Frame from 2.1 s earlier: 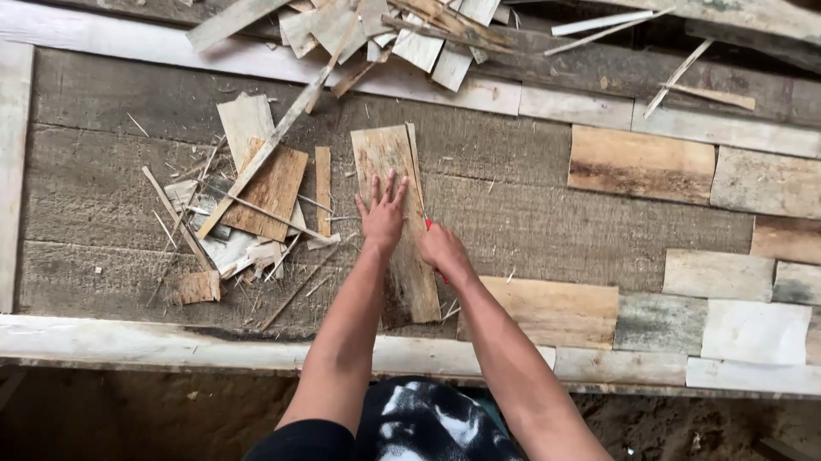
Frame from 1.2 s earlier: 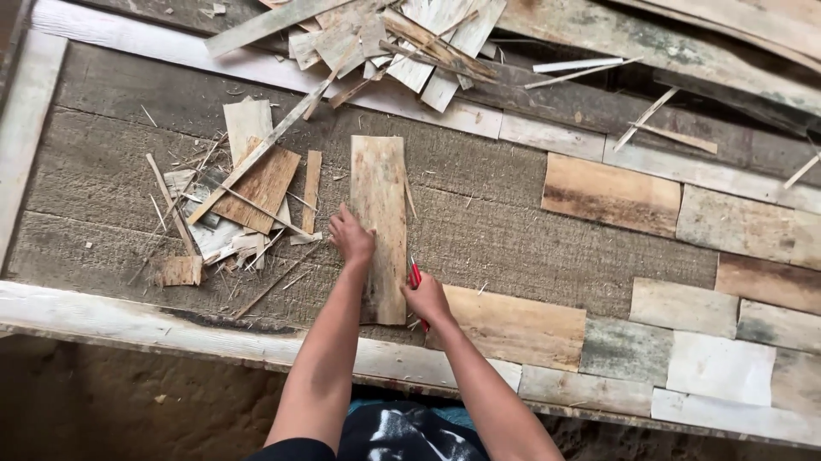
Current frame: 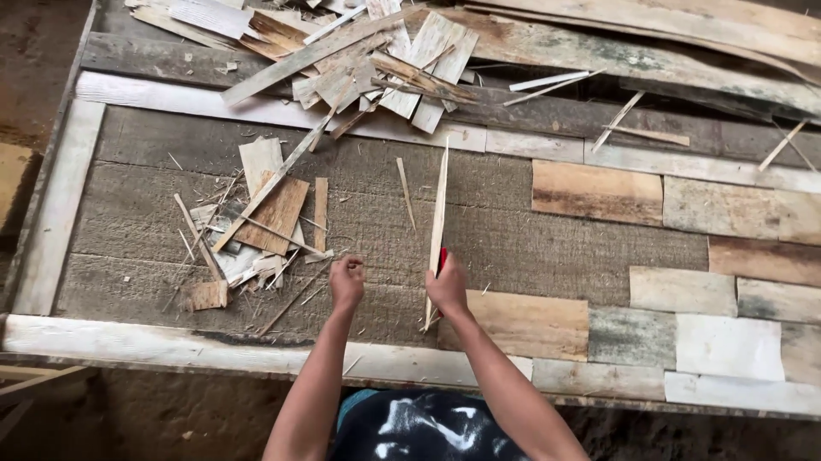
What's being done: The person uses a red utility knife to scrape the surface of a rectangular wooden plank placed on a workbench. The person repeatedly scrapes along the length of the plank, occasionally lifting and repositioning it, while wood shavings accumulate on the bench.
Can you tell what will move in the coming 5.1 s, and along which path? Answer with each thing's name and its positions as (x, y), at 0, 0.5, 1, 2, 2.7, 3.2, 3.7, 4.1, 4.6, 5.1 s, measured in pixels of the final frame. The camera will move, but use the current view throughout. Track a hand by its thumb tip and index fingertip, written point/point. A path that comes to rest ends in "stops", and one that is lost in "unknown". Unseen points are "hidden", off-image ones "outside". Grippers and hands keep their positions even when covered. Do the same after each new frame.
rectangular wooden plank: (437, 230) (365, 231) (360, 239) (347, 261) (345, 258) (351, 254) (342, 259) (338, 260) (336, 260) (320, 264)
red utility knife: (443, 262) (372, 267) (400, 286) (430, 307) (500, 286) (500, 288) (499, 287) (501, 286) (419, 298) (412, 302)
left hand: (359, 271)/(361, 265) (296, 285)/(304, 278) (337, 265)/(338, 258) (330, 292)/(326, 281) (329, 288)/(323, 276) (334, 283)/(329, 271) (326, 288)/(321, 277) (323, 290)/(317, 278) (319, 289)/(314, 278) (303, 292)/(298, 281)
right hand: (432, 269)/(439, 261) (359, 280)/(364, 270) (386, 275)/(382, 277) (416, 313)/(423, 310) (481, 289)/(491, 289) (485, 290)/(490, 288) (484, 291)/(490, 289) (486, 291)/(490, 288) (411, 308)/(412, 304) (409, 312)/(412, 305)

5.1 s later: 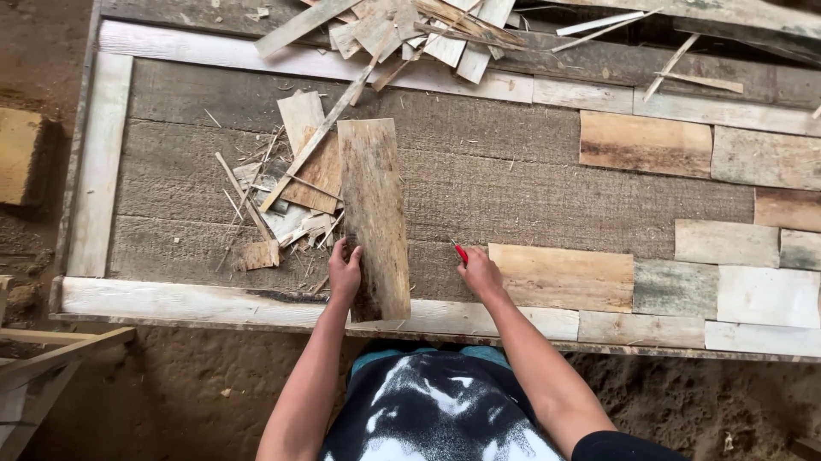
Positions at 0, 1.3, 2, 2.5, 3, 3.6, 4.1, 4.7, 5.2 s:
rectangular wooden plank: (373, 219) (422, 189) stops
red utility knife: (462, 256) (478, 196) (459, 156) (451, 150) (446, 159) (449, 171) (452, 185) (455, 166) (449, 157)
left hand: (358, 247)/(352, 237) (417, 211)/(402, 208) (436, 206)/(435, 164) (433, 208)/(435, 165) (432, 207)/(434, 166) (429, 211)/(435, 168) (431, 209)/(435, 165) stops
right hand: (459, 266)/(461, 259) (468, 195)/(464, 205) (455, 168)/(456, 178) (447, 162)/(449, 171) (439, 173)/(442, 182) (443, 187)/(445, 198) (447, 194)/(450, 208) (453, 177)/(456, 182) (443, 172)/(447, 177)

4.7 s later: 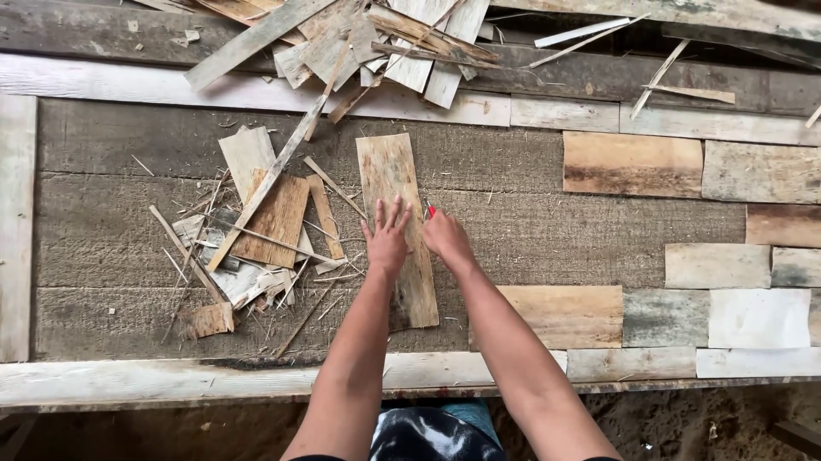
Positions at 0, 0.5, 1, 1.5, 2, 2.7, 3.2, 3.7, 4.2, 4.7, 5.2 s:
red utility knife: (432, 213) (424, 206) (425, 212) (428, 223) (431, 237) (431, 242) (431, 259) (433, 260) (435, 275) (437, 300) (442, 332)
left hand: (411, 254)/(411, 208) (411, 252)/(411, 208) (411, 254)/(413, 209) (403, 249)/(413, 207) (408, 251)/(412, 208) (412, 260)/(417, 224) (413, 260)/(416, 224) (415, 285)/(422, 248) stops
right hand: (430, 227)/(434, 228) (418, 225)/(424, 225) (422, 230)/(424, 236) (425, 242)/(427, 250) (428, 251)/(429, 260) (427, 262)/(428, 274) (430, 277)/(432, 284) (429, 278)/(433, 285) (431, 292)/(432, 301) (433, 321)/(436, 321) (439, 354)/(440, 362)

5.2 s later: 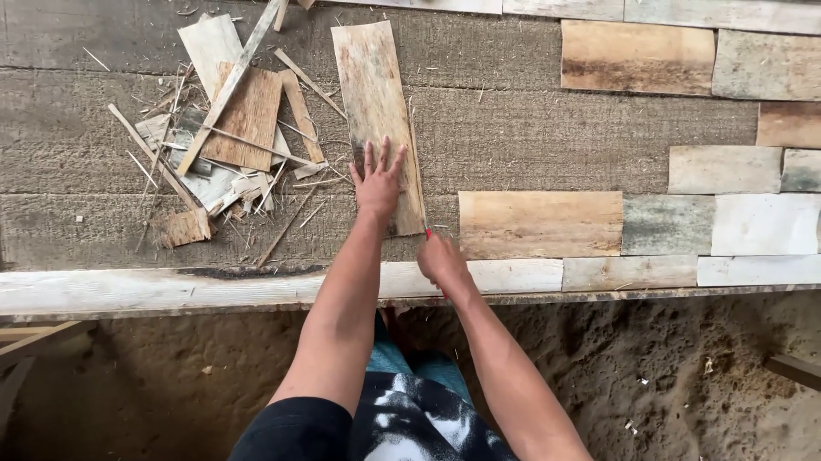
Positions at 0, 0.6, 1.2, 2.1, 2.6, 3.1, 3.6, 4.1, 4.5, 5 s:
rectangular wooden plank: (378, 129) (379, 131) (377, 132) (378, 143) (378, 148) (375, 143) (372, 140) stops
red utility knife: (428, 236) (473, 164) (502, 161) (426, 157) (425, 134) (415, 84) (397, 57) (387, 39) (381, 40) (384, 51)
long thin wood sliver: (417, 164) (471, 191) (461, 185) (242, 95) stops
left hand: (404, 189)/(404, 148) (398, 180)/(392, 151) (389, 183)/(391, 156) (383, 184)/(384, 171) (367, 84)/(372, 52) (373, 70)/(376, 46) (371, 70)/(374, 45) (371, 73)/(372, 41) (370, 75)/(373, 40) (374, 84)/(374, 39)
right hand: (426, 256)/(428, 268) (459, 177)/(470, 174) (486, 161)/(490, 163) (411, 167)/(419, 166) (419, 125)/(417, 135) (412, 77)/(412, 97) (393, 56)/(397, 77) (382, 52)/(388, 70) (376, 57)/(383, 76) (378, 72)/(385, 87)

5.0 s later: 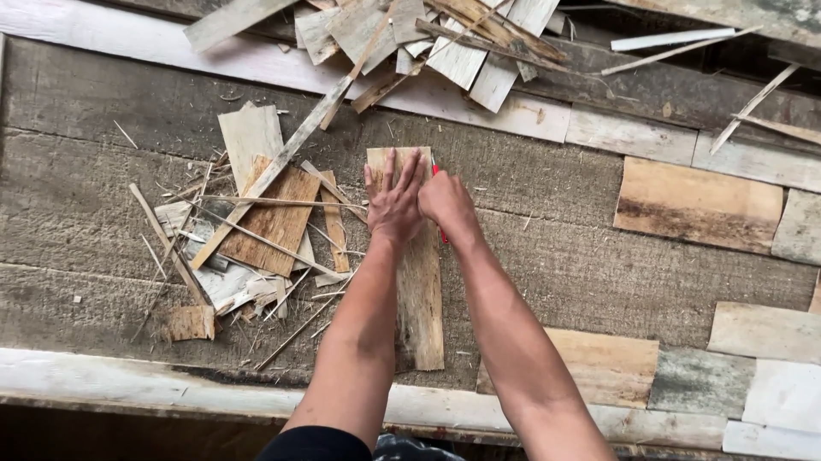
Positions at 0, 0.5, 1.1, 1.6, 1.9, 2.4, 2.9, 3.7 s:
red utility knife: (436, 175) (439, 202) (442, 221) (468, 250) (458, 204) (441, 177) (442, 196) (449, 237)
left hand: (418, 202)/(426, 158) (416, 194)/(426, 158) (420, 189)/(427, 158) (424, 189)/(430, 158) (423, 191)/(428, 159) (420, 189)/(425, 158) (421, 186)/(428, 156) (429, 189)/(426, 153)
right hand: (425, 201)/(429, 207) (429, 213)/(433, 223) (436, 232)/(437, 244) (464, 241)/(462, 250) (451, 203)/(454, 214) (432, 188)/(435, 198) (424, 205)/(429, 215) (448, 247)/(438, 258)

